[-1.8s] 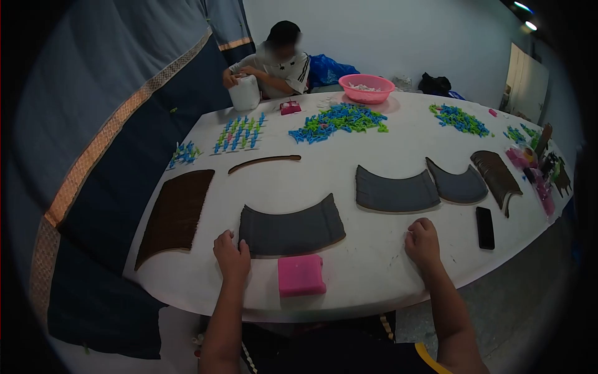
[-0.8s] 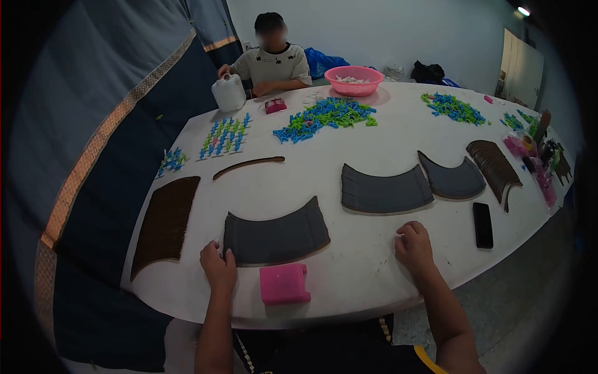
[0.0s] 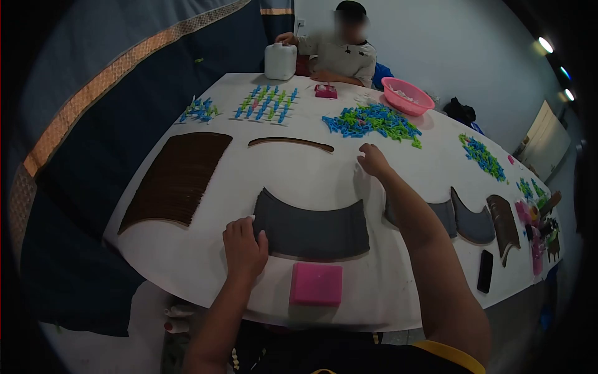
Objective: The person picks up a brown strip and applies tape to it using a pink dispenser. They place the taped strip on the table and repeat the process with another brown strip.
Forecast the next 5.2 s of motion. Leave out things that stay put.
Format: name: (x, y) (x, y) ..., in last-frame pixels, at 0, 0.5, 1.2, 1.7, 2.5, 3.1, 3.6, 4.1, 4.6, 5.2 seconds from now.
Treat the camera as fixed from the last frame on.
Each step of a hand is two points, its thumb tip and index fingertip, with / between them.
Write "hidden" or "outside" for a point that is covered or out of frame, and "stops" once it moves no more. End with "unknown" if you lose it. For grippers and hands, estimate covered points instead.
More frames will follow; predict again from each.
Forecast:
blue clothespin: hidden hidden hidden (274, 258) (279, 277) (289, 281) stops
pink dispenser lid: (318, 283) (318, 283) (318, 283) (318, 283) (313, 280) (316, 283) (319, 284) (325, 283) (325, 284) (332, 291)
pink dispenser with black roller: (316, 295) (316, 295) (316, 295) (316, 295) (303, 286) (306, 288) (312, 292) (320, 293) (320, 294) (324, 305)
left hand: (262, 234)/(251, 219) (259, 236)/(252, 221) (259, 235)/(252, 221) (249, 229)/(243, 222) (277, 283)/(279, 263) (288, 285)/(291, 261) (289, 287)/(292, 264) (292, 285)/(293, 263) (284, 281)/(285, 267) (290, 283)/(277, 265)
right hand: (357, 158)/(360, 152) (358, 140)/(357, 130) (355, 141)/(361, 133) (280, 260)/(277, 247) (317, 308)/(317, 257) (320, 309)/(322, 260) (325, 312)/(326, 257) (342, 312)/(359, 258) (333, 309)/(340, 260) (328, 307)/(337, 261)

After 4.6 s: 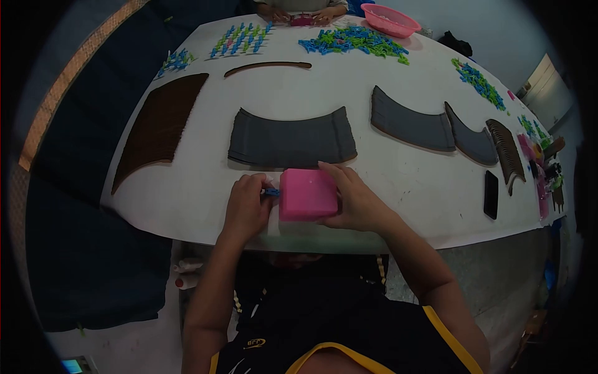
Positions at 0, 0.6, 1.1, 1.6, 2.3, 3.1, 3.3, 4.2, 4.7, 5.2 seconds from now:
blue clothespin: (271, 193) (270, 186) (349, 102) hidden hidden hidden hidden hidden hidden hidden
left hand: (268, 198)/(266, 181) (267, 192)/(251, 173) (302, 211)/(275, 165) (312, 222)/(286, 167) (313, 221)/(286, 168) (309, 222)/(287, 171) (307, 222)/(283, 169) (311, 219)/(283, 166) (310, 222)/(284, 165) (315, 219)/(290, 178)
right hand: (321, 222)/(321, 163) (309, 214)/(311, 156) (352, 98)/(353, 102) (388, 89)/(383, 96) unknown

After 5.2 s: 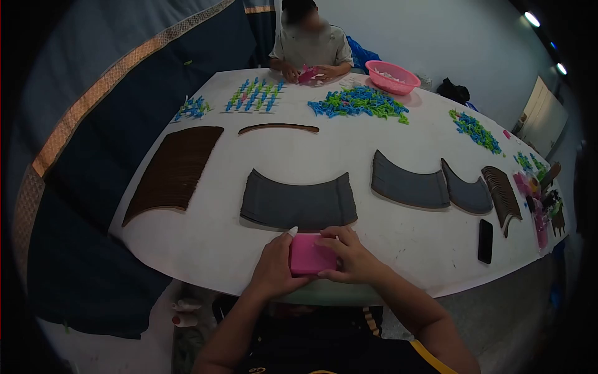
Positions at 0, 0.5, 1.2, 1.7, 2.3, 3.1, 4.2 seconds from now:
pink dispenser lid: (313, 254) (313, 254) (313, 255) (311, 255) (311, 257) (315, 252) (470, 228)
left hand: (317, 276)/(297, 240) (313, 278)/(292, 231) (313, 276)/(291, 230) (315, 277)/(292, 229) (314, 277)/(292, 230) (314, 281)/(291, 225) (308, 278)/(288, 228)
right hand: (320, 276)/(318, 243) (320, 275)/(317, 243) (320, 276)/(318, 243) (320, 275)/(318, 243) (319, 255)/(316, 218) (319, 274)/(319, 235) (482, 231)/(466, 228)

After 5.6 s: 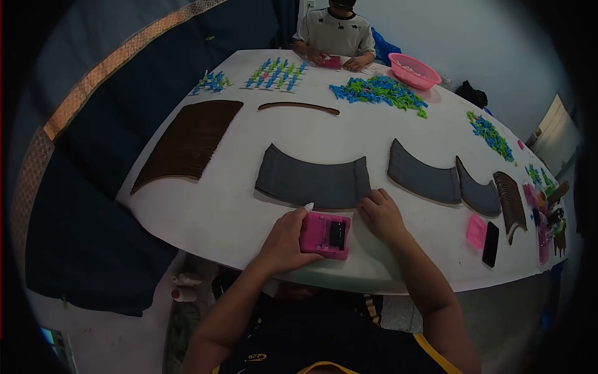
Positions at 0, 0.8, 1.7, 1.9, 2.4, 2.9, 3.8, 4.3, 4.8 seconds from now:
thin brown strip: hidden hidden hidden hidden (280, 203) (296, 196) (291, 163) (311, 162) (309, 163)
left hand: (320, 257)/(307, 206) (318, 259)/(305, 207) (380, 333)/(388, 318) (345, 340)/(351, 325) (325, 209)/(326, 199) (322, 214)/(318, 205) (320, 210)/(319, 213) (329, 214)/(320, 218) (328, 215)/(320, 219)
right hand: (361, 208)/(362, 206) (362, 208)/(364, 206) (360, 210)/(362, 207) (362, 206)/(365, 203) (353, 207)/(359, 204) (359, 213)/(354, 215) (345, 226)/(342, 219) (339, 231)/(340, 223) (339, 231)/(340, 224)

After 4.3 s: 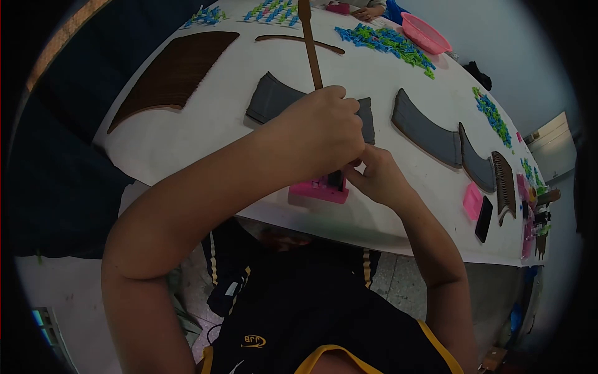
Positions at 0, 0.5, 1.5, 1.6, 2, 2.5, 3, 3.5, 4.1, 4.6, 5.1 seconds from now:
thin brown strip: (318, 84) (315, 86) (271, 124) (269, 139) (276, 151) (300, 161) (364, 175) (412, 169) (418, 158) (380, 146) (360, 115)
left hand: (335, 145)/(324, 148) (333, 146)/(324, 149) (309, 156)/(309, 158) (311, 161)/(313, 161) (316, 168)/(325, 165) (316, 166)/(329, 165) (319, 164)/(333, 165) (341, 167)/(346, 166) (348, 161)/(352, 152) (291, 135)/(297, 125) (264, 123)/(269, 116)
right hand: (341, 169)/(343, 159) (341, 168)/(343, 161) (352, 172)/(347, 165) (356, 173)/(347, 167) (362, 175)/(350, 168) (379, 179)/(372, 174) (432, 200)/(429, 195) (469, 183)/(466, 174) (484, 159)/(485, 155) (466, 183)/(455, 174) (427, 155)/(435, 143)

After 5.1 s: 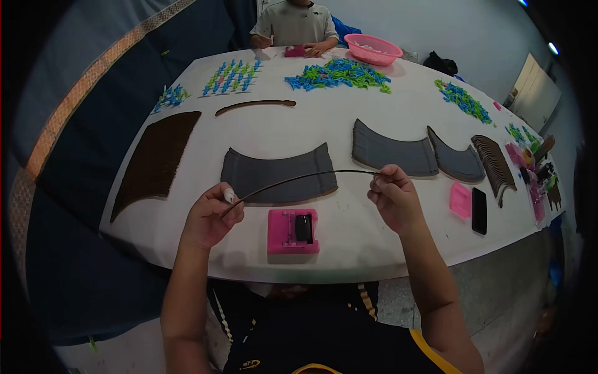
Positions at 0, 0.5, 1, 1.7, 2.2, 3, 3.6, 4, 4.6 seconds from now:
thin brown strip: (299, 177) (277, 143) (255, 108) (256, 111) (255, 110) stops
left hand: (223, 208)/(225, 201) (198, 163)/(201, 159) (238, 118)/(241, 115) (247, 129)/(247, 125) (254, 126)/(249, 117) (255, 121)/(249, 113) (255, 121)/(246, 112) (252, 121)/(235, 116) (255, 122)/(241, 116)
right hand: (381, 186)/(384, 172) (349, 151)/(352, 144) (294, 108)/(296, 108) (293, 117)/(299, 107) (283, 128)/(291, 116) (281, 123)/(290, 112) stops

